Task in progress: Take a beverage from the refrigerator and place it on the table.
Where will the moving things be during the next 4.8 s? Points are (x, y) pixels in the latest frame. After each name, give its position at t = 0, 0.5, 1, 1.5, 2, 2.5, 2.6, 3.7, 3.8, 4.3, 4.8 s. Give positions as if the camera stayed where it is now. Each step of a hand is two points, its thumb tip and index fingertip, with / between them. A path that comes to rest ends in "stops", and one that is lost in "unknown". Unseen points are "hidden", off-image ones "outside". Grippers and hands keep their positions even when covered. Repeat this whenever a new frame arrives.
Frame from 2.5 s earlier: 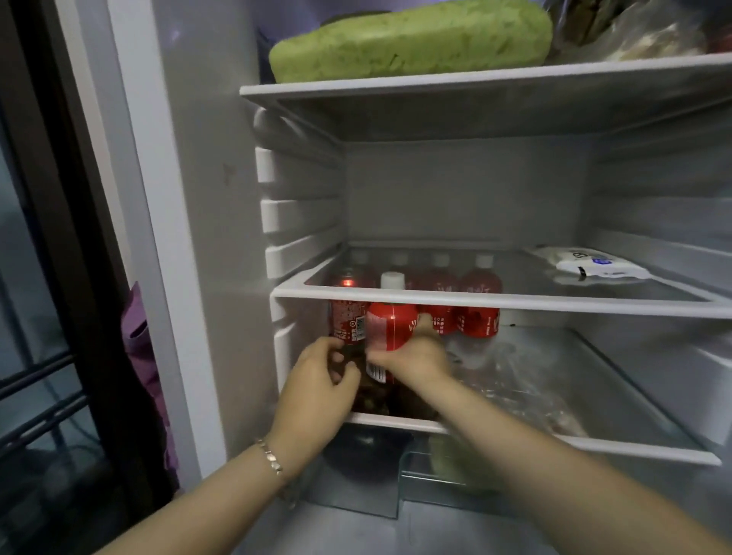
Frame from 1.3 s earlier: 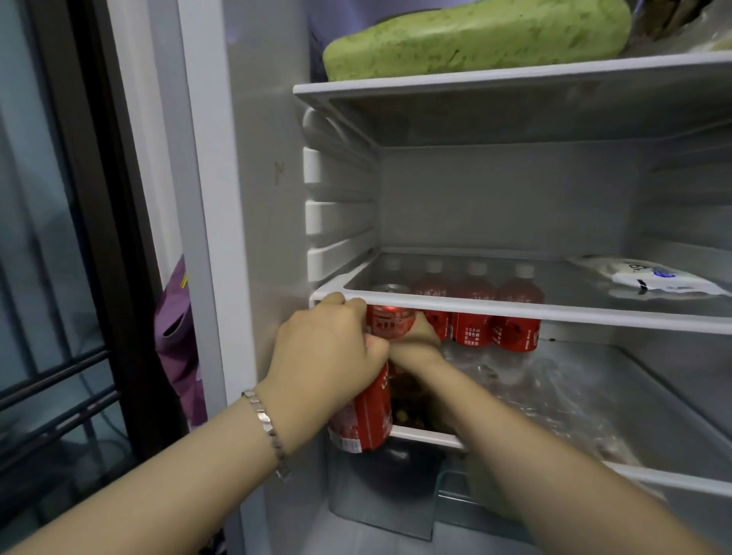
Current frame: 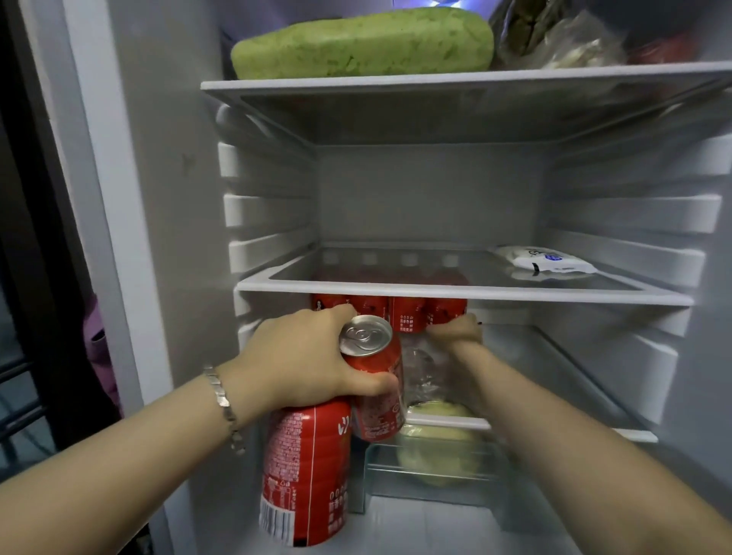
red bottle with white cap: (307, 458) (295, 440) (288, 450) (281, 442) outside hidden hidden hidden hidden hidden hidden
red drink can: (373, 378) (360, 369) (361, 375) (359, 372) (301, 465) hidden hidden hidden hidden hidden hidden
red bottle with white cap: (447, 298) (441, 307) (449, 362) (455, 378) (390, 489) hidden hidden hidden hidden hidden hidden
left hand: (401, 384)/(367, 336) (383, 379)/(355, 331) (389, 387)/(359, 334) (385, 383)/(358, 331) (335, 480)/(279, 416) unknown
right hand: (420, 326)/(454, 324) (411, 331)/(453, 315) (420, 322)/(456, 315) (441, 319)/(463, 327) (330, 423)/(369, 415) unknown

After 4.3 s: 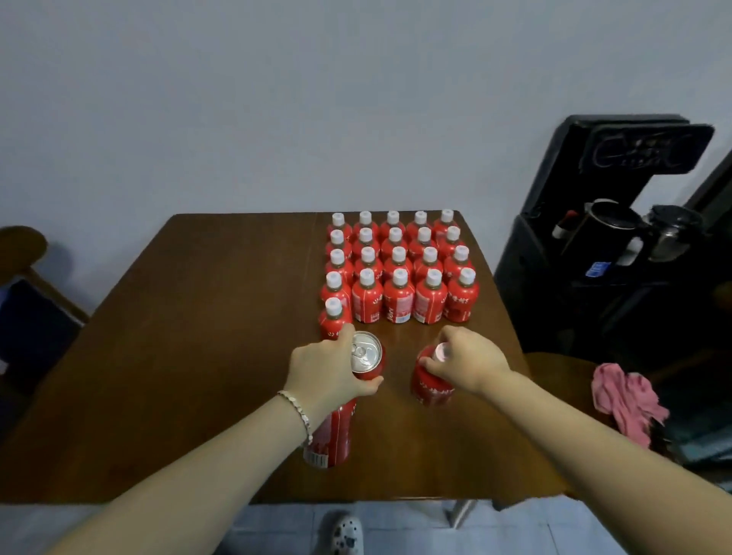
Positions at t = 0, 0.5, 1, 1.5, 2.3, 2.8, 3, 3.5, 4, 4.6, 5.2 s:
red bottle with white cap: (329, 428) (283, 352) (317, 349) (363, 329) (419, 309) (430, 310) (430, 312) (424, 314) (424, 314) hidden hidden
red drink can: (366, 359) (325, 321) (356, 321) (414, 316) (397, 312) (397, 312) (397, 312) (397, 312) (397, 312) hidden hidden
red bottle with white cap: (433, 375) (365, 319) (365, 315) (365, 315) (365, 315) (365, 315) (365, 315) (365, 315) (365, 315) hidden hidden
left hand: (387, 368)/(357, 316) (338, 333)/(325, 286) (369, 330)/(357, 289) (386, 316)/(372, 313) (426, 300)/(418, 284) (355, 322)/(329, 296) (343, 313)/(330, 300) (362, 304)/(358, 287) (469, 403)/(464, 403) unknown
right hand: (416, 354)/(434, 342) (355, 300)/(371, 305) (361, 350)/(344, 292) (399, 333)/(413, 302) (408, 347)/(411, 309) (412, 328)/(435, 302) (413, 330)/(437, 305) (439, 331)/(442, 331) (513, 466)/(519, 458) unknown

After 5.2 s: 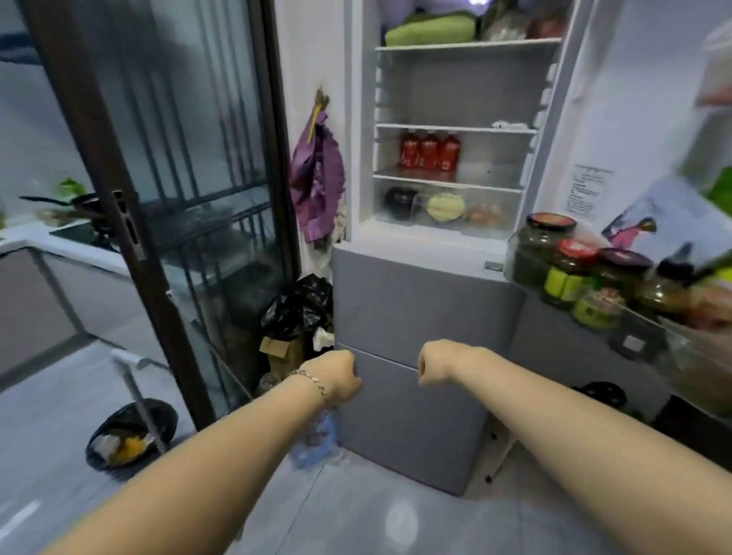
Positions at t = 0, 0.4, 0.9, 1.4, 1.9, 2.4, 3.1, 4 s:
red bottle with white cap: (450, 152) (450, 152) (450, 152) (456, 145) (429, 147) (407, 148) (402, 145) (395, 155)
left hand: (360, 374)/(351, 372) (399, 219)/(398, 221) (419, 161)/(417, 163) (410, 163)/(411, 163) (429, 141)/(422, 137) (414, 133)/(411, 134) (410, 133)/(405, 134) (416, 134)/(406, 130)
right hand: (422, 377)/(424, 373) (447, 226)/(448, 230) (444, 168)/(450, 174) (441, 156)/(453, 161) (414, 170)/(428, 163) (420, 166)/(430, 163) (417, 162)/(439, 155) (412, 163)/(429, 143)

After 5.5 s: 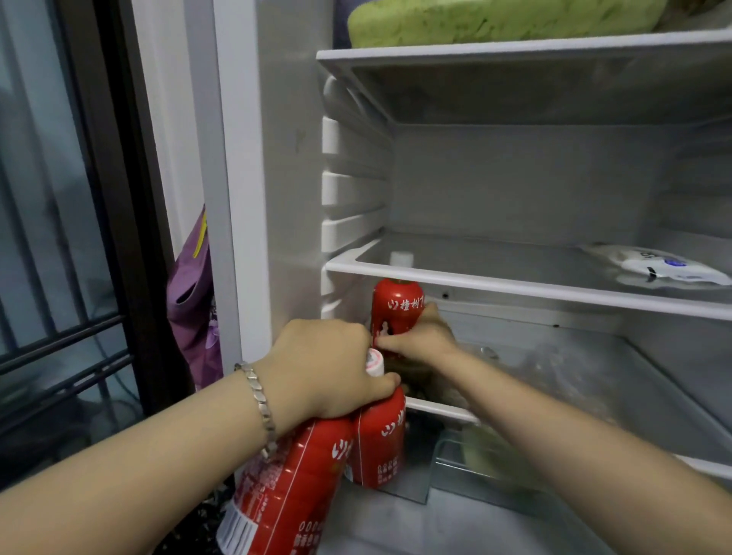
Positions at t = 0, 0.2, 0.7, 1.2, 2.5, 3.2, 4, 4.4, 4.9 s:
red bottle with white cap: (292, 481) (285, 483) (276, 485) outside hidden hidden hidden hidden hidden
red bottle with white cap: (397, 307) (422, 346) (439, 371) outside hidden hidden hidden hidden outside
left hand: (401, 368)/(349, 359) (406, 380)/(351, 366) (407, 390)/(353, 372) (463, 499)/(395, 469) unknown
right hand: (373, 336)/(407, 316) (395, 387)/(426, 325) (419, 316)/(435, 321) (485, 447)/(542, 470) unknown

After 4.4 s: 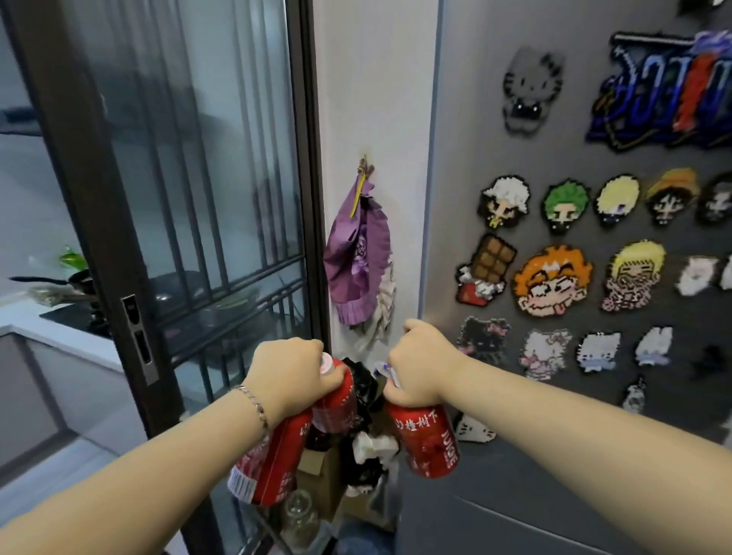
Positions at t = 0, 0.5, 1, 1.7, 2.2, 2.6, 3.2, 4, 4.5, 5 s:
red bottle with white cap: (272, 452) (300, 354) (310, 343) (238, 527) hidden hidden hidden hidden hidden hidden
red bottle with white cap: (333, 396) (340, 323) (346, 314) (278, 441) hidden hidden hidden hidden hidden hidden
red bottle with white cap: (422, 427) (413, 329) (401, 324) (336, 410) outside hidden hidden hidden hidden hidden
grey refrigerator door with magnets: (595, 229) (518, 213) (507, 211) (507, 211) hidden hidden hidden hidden hidden hidden
left hand: (347, 355)/(312, 365) (350, 297)/(325, 302) (357, 291)/(333, 296) (283, 404)/(251, 427) unknown
right hand: (381, 368)/(415, 370) (385, 295)/(399, 291) (380, 291)/(398, 289) (295, 377)/(302, 367) outside unknown

